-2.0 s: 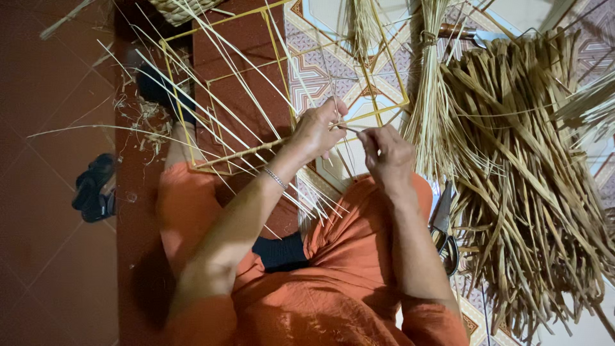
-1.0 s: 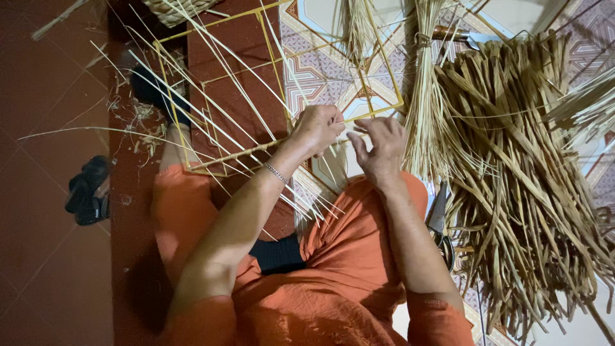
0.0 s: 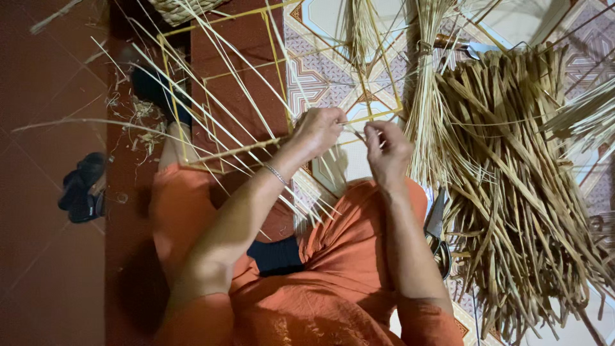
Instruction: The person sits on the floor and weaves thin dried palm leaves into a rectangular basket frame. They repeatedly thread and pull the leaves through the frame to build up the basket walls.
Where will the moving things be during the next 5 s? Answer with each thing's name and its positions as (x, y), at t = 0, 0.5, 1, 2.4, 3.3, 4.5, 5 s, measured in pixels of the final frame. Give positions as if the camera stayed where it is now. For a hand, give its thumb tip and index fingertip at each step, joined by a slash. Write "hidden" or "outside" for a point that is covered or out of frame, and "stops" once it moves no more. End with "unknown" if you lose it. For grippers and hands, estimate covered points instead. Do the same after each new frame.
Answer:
yellow wire basket frame: (277, 83) (267, 78) (260, 81) (262, 69) stops
brown dried leaf weaving strand: (356, 133) (323, 146) (331, 147) (334, 150) (338, 150) stops
left hand: (342, 128)/(348, 128) (324, 132)/(324, 107) (321, 126)/(321, 113) (321, 126)/(320, 112) (323, 127)/(325, 116) (326, 124)/(329, 112) (328, 124)/(329, 112)
right hand: (368, 127)/(369, 122) (331, 144)/(336, 146) (416, 143)/(422, 146) (345, 158)/(345, 157) (397, 67)/(404, 54) (438, 151)/(438, 152) (436, 319)/(439, 317)

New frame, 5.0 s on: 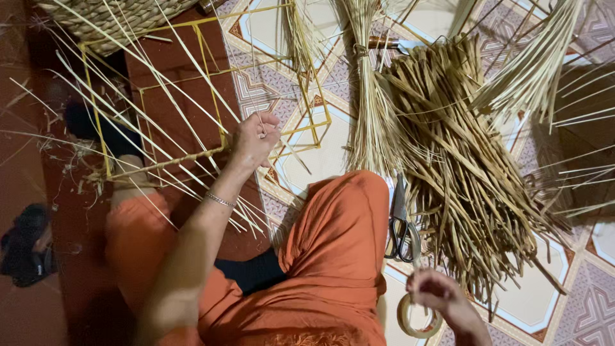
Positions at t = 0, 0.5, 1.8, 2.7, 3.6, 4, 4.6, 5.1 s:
yellow wire basket frame: (204, 91) (199, 93) (201, 96) (198, 92) (200, 113) (196, 105) (196, 89) (196, 89)
brown dried leaf weaving strand: (294, 157) (288, 154) (271, 152) (273, 151) (275, 139) (272, 138) (275, 116) (273, 141)
thin pale reed strip: hidden hidden (232, 97) (263, 122) (263, 131) (261, 126) (260, 121) (262, 119)
left hand: (276, 135)/(275, 124) (274, 130)/(269, 116) (226, 92)/(221, 87) (260, 118)/(257, 120) (260, 121)/(258, 126) (260, 122)/(261, 128) (269, 130)/(264, 127) (270, 132)/(274, 126)
right hand: (413, 296)/(415, 293) (339, 200)/(338, 197) (283, 156)/(279, 151) (286, 150)/(284, 148) (292, 142)/(290, 145) (286, 142)/(286, 143) (273, 111)/(283, 104) (279, 148)/(282, 140)

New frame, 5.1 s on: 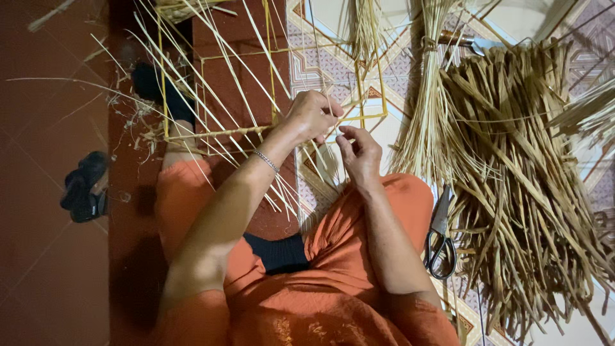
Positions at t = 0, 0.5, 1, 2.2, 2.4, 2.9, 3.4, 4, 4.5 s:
brown dried leaf weaving strand: (334, 130) (334, 133) (339, 133) (342, 121) (350, 116) (351, 126) (350, 118) (355, 124) (352, 123)
thin pale reed strip: (329, 106) (332, 107) (332, 106) (337, 115) (338, 117) (338, 116) (340, 116) (338, 115) hidden
left hand: (335, 120)/(340, 114) (335, 121)/(340, 116) (337, 123)/(337, 123) (339, 125)/(341, 117) (343, 126)/(347, 124) (343, 128)/(344, 122) (343, 128)/(350, 113) (343, 125)/(350, 120) (343, 118)/(345, 113)
right hand: (339, 138)/(343, 130) (338, 139)/(340, 135) (346, 137)/(349, 132) (354, 108)/(359, 109) (360, 109)/(367, 104) (357, 131)/(363, 128) (361, 109)/(365, 108) (362, 129)/(363, 126) (355, 126)/(360, 126)

